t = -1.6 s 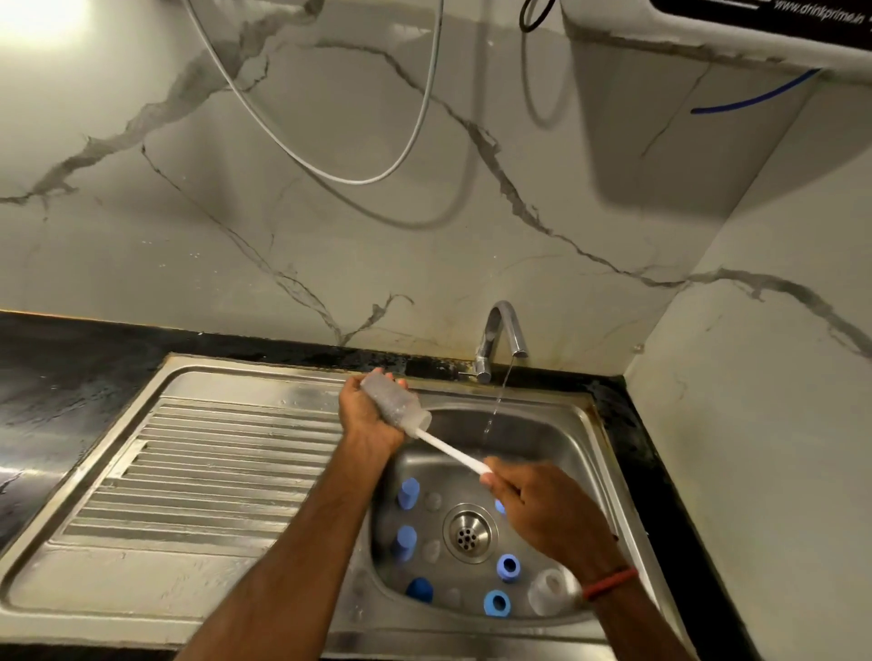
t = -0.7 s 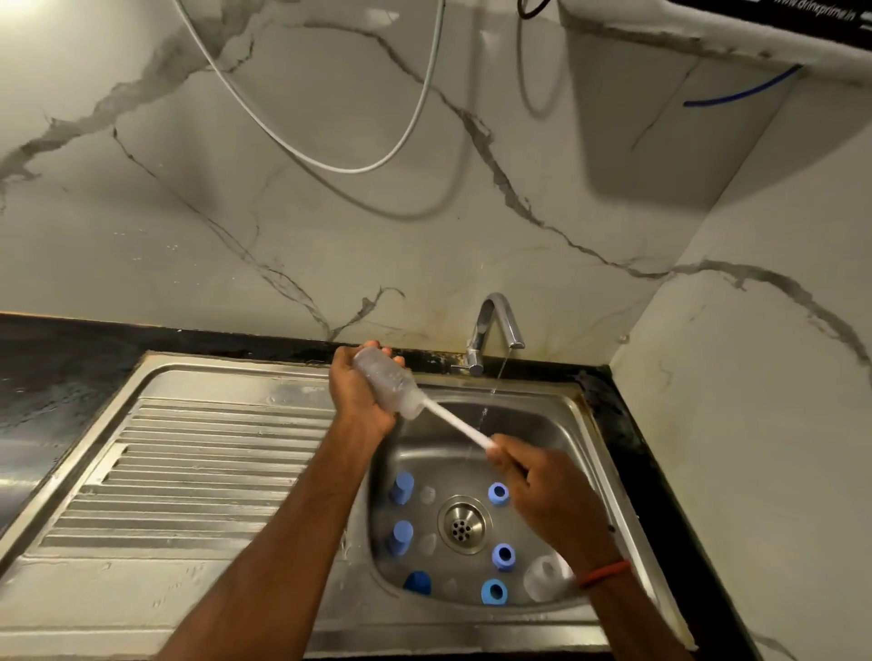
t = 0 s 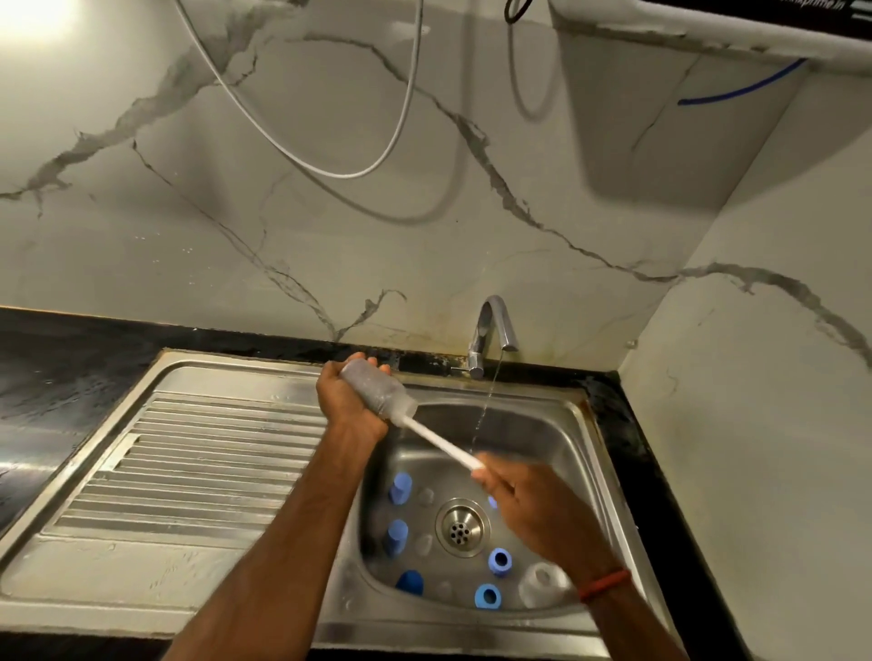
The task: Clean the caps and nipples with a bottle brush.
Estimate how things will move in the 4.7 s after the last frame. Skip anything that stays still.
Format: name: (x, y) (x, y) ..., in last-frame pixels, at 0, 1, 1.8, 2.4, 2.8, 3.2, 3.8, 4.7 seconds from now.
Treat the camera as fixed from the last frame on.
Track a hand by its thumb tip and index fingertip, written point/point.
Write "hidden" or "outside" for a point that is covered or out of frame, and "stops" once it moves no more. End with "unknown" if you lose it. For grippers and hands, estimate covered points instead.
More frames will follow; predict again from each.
white bottle brush with grey bristles: (470, 462) (507, 469) (499, 453) (525, 443) (511, 429) (514, 419) (530, 443) (540, 432)
translucent baby bottle: (379, 391) (414, 395) (405, 387) (399, 385) (427, 380) (435, 376) (437, 375) (442, 392)
left hand: (345, 356)/(359, 367) (386, 360)/(400, 371) (393, 336)/(384, 355) (357, 347)/(378, 369) (444, 365)/(411, 375) (426, 349)/(419, 372) (455, 367)/(436, 358) (442, 359)/(452, 378)
right hand: (476, 471)/(474, 487) (517, 476)/(509, 492) (509, 455)/(503, 463) (529, 455)/(525, 457) (512, 439)/(509, 426) (517, 430)/(512, 423) (536, 451)/(526, 446) (548, 437)/(542, 436)

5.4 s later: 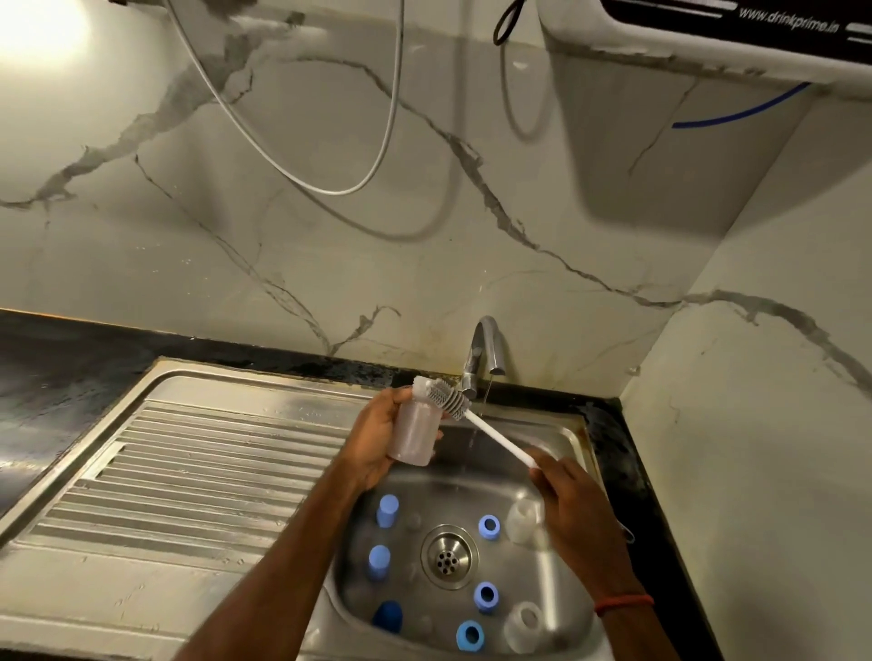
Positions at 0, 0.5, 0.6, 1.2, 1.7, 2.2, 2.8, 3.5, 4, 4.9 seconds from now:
white bottle brush with grey bristles: (527, 459) (529, 460) (518, 447) (508, 460) (497, 467) (488, 458) (497, 494) (500, 441) (496, 444) (541, 463)
translucent baby bottle: (416, 424) (412, 429) (418, 430) (410, 419) (405, 415) (401, 414) (394, 411) (420, 420) (413, 424) (414, 437)
left hand: (411, 391)/(428, 399) (422, 389)/(435, 410) (425, 388)/(446, 412) (404, 379)/(425, 395) (387, 377)/(413, 392) (355, 371)/(409, 387) (384, 379)/(416, 392) (400, 381)/(427, 396) (399, 369)/(434, 404) (395, 390)/(432, 412)
right hand: (535, 468)/(526, 453) (537, 471)/(526, 451) (524, 456)/(514, 441) (515, 470)/(509, 455) (502, 473)/(498, 466) (493, 462)/(489, 458) (500, 498)/(494, 490) (505, 449)/(500, 453) (501, 452)/(496, 452) (542, 470)/(540, 483)

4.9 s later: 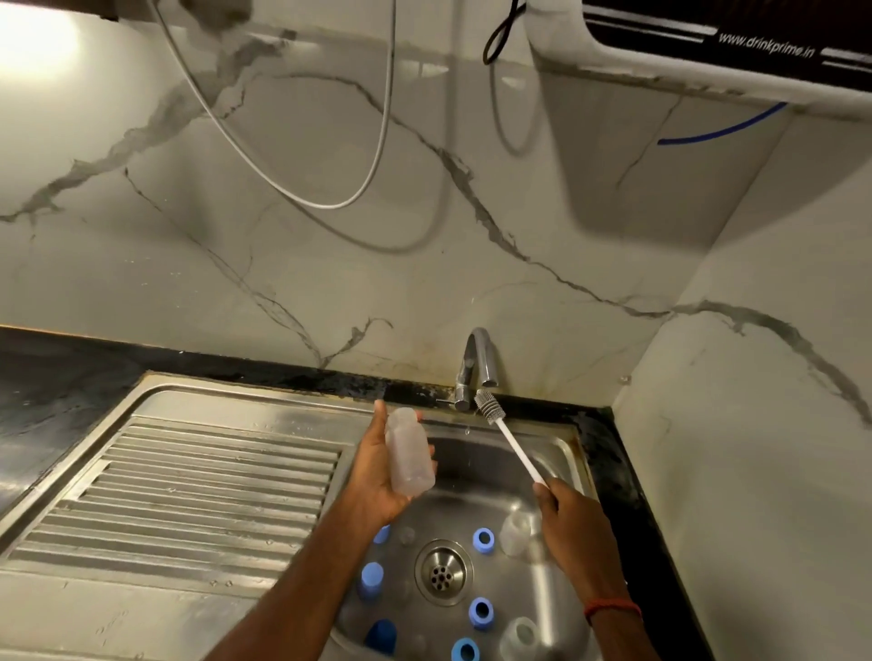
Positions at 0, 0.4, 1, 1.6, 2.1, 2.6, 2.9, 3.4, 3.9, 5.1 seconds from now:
white bottle brush with grey bristles: (537, 477) (501, 502) (496, 460) (497, 488) (486, 504) (491, 486) (495, 490) (472, 464) (468, 505) (508, 517)
translucent baby bottle: (409, 452) (415, 450) (415, 441) (395, 428) (382, 434) (386, 430) (384, 431) (405, 431) (396, 433) (401, 448)
left hand: (390, 404)/(427, 426) (403, 409)/(428, 426) (401, 389)/(436, 423) (382, 387)/(409, 407) (370, 422)/(391, 426) (371, 422)/(390, 428) (369, 422)/(388, 427) (371, 391)/(395, 407) (365, 394)/(396, 406) (395, 404)/(425, 430)
right hand: (538, 485)/(536, 497) (505, 511)/(490, 492) (500, 473)/(492, 451) (501, 502)/(484, 483) (494, 521)/(478, 488) (494, 500)/(489, 466) (500, 504)/(491, 471) (471, 483)/(468, 453) (476, 517)/(464, 483) (514, 528)/(502, 523)

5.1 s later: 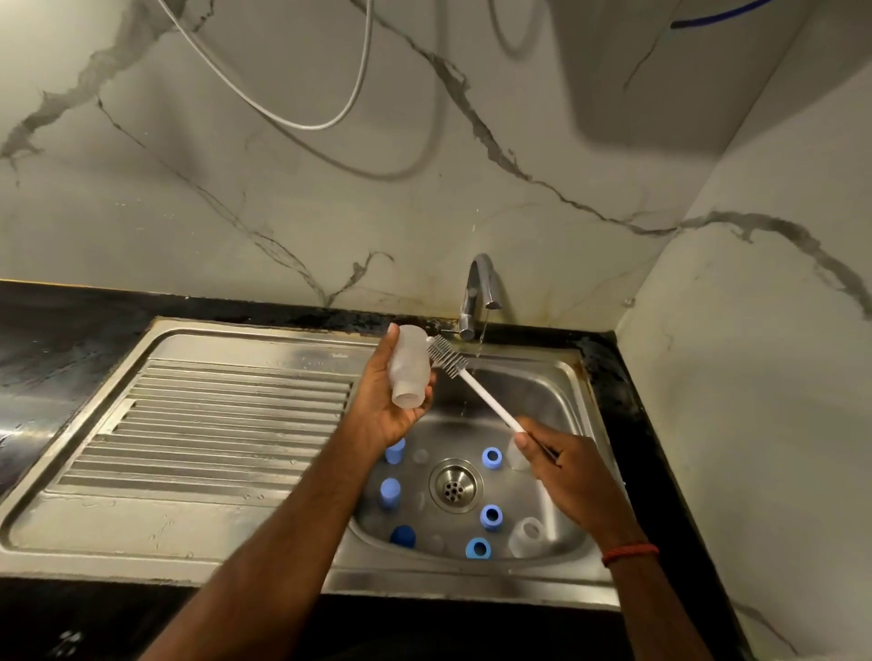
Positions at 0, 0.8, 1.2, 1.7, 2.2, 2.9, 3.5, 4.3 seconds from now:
white bottle brush with grey bristles: (515, 427) (593, 457) (593, 463) (586, 455) (554, 426) (543, 428) (536, 428) (511, 427)
translucent baby bottle: (410, 367) (498, 449) (519, 490) (528, 501) stops
clear bottle nipple: (417, 500) (417, 500) (417, 500) (417, 500) hidden hidden hidden (435, 379)
left hand: (402, 328)/(433, 354) (517, 451)/(489, 429) (532, 501)/(525, 466) (545, 515)/(534, 468) (419, 479)/(423, 474) (418, 474)/(418, 473) (451, 445)/(439, 451) (425, 361)/(443, 361)
right hand: (521, 435)/(510, 433) (592, 465)/(578, 435) (591, 470)/(583, 444) (582, 460)/(578, 439) (552, 431)/(546, 413) (541, 430)/(534, 415) (538, 436)/(531, 418) (511, 430)/(502, 412)

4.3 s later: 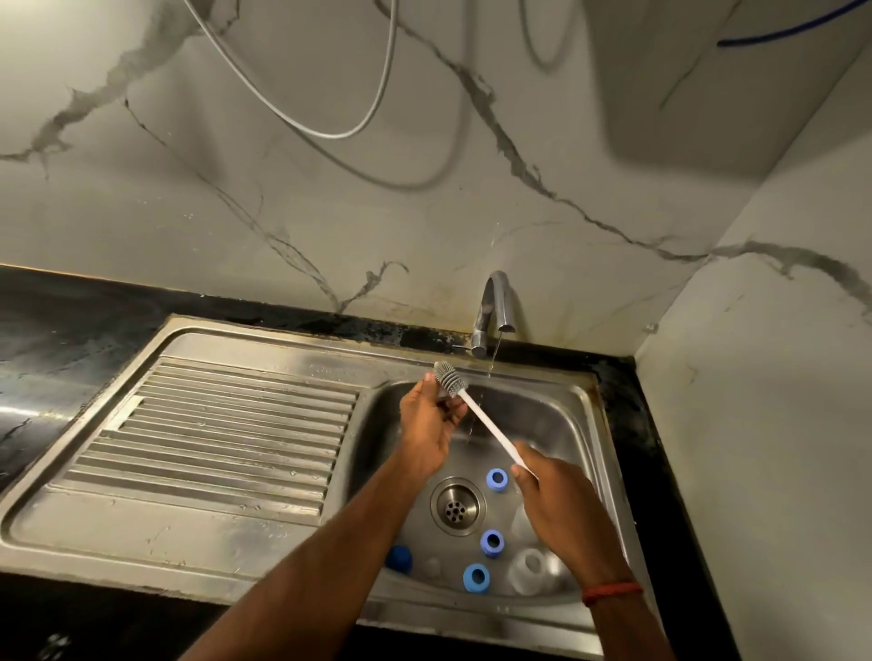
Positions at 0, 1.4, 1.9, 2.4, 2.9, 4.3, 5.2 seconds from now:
white bottle brush with grey bristles: (516, 457) (486, 429) (477, 422) (483, 420) (468, 429) (485, 419) (497, 424)
clear bottle nipple: (440, 397) (391, 363) (385, 355) (395, 357) (380, 359) (398, 340) (404, 342)
left hand: (431, 377)/(450, 378) (388, 350)/(403, 350) (384, 342)/(396, 347) (392, 343)/(404, 348) (375, 331)/(384, 347) (401, 341)/(396, 324) (397, 337)/(392, 331)
right hand: (515, 460)/(508, 439) (497, 464)/(493, 430) (494, 463)/(489, 417) (477, 426)/(486, 433) (473, 426)/(470, 451) (477, 423)/(477, 432) (495, 431)/(500, 454)

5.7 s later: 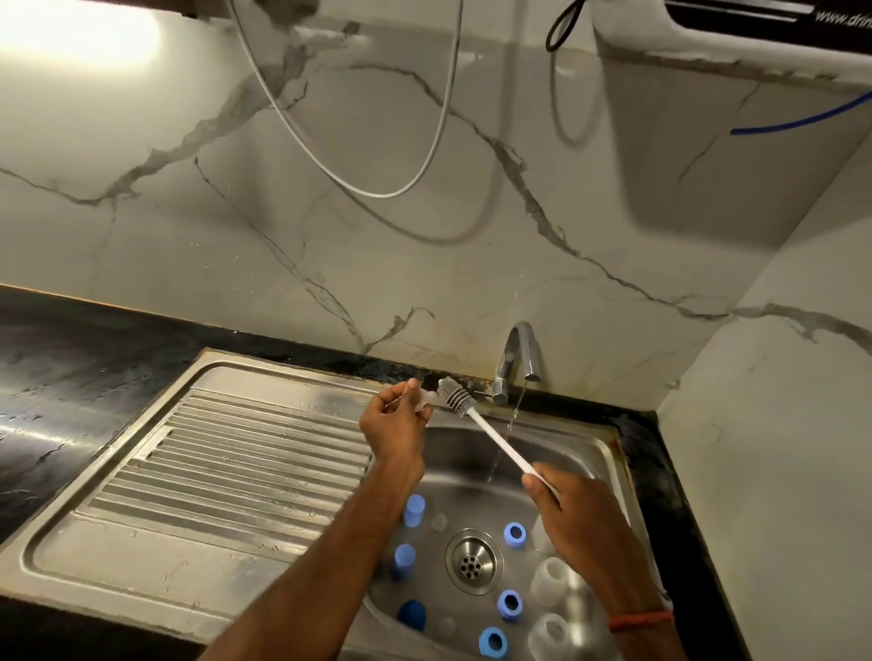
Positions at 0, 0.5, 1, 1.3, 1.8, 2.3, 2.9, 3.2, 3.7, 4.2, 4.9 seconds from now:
white bottle brush with grey bristles: (527, 469) (522, 464) (504, 455) (501, 462) (486, 468) (494, 474) (496, 461) (515, 471) (478, 487) (500, 483) (533, 480)
clear bottle nipple: (428, 398) (449, 390) (446, 396) (439, 394) hidden hidden (444, 404) (414, 414) (416, 402) (404, 400) (460, 431)
left hand: (415, 386)/(411, 387) (446, 405)/(439, 382) (443, 397)/(440, 387) (435, 396)/(432, 387) (429, 395)/(440, 396) (428, 395)/(441, 404) (441, 394)/(454, 400) (393, 386)/(430, 401) (407, 387)/(427, 391) (393, 394)/(435, 384) (449, 418)/(462, 420)
right hand: (525, 474)/(529, 497) (520, 465)/(517, 476) (500, 459)/(498, 468) (498, 465)/(495, 478) (483, 473)/(479, 485) (494, 480)/(495, 499) (494, 467)/(492, 487) (513, 480)/(509, 502) (486, 481)/(474, 515) (499, 486)/(499, 497) (534, 486)/(539, 514)

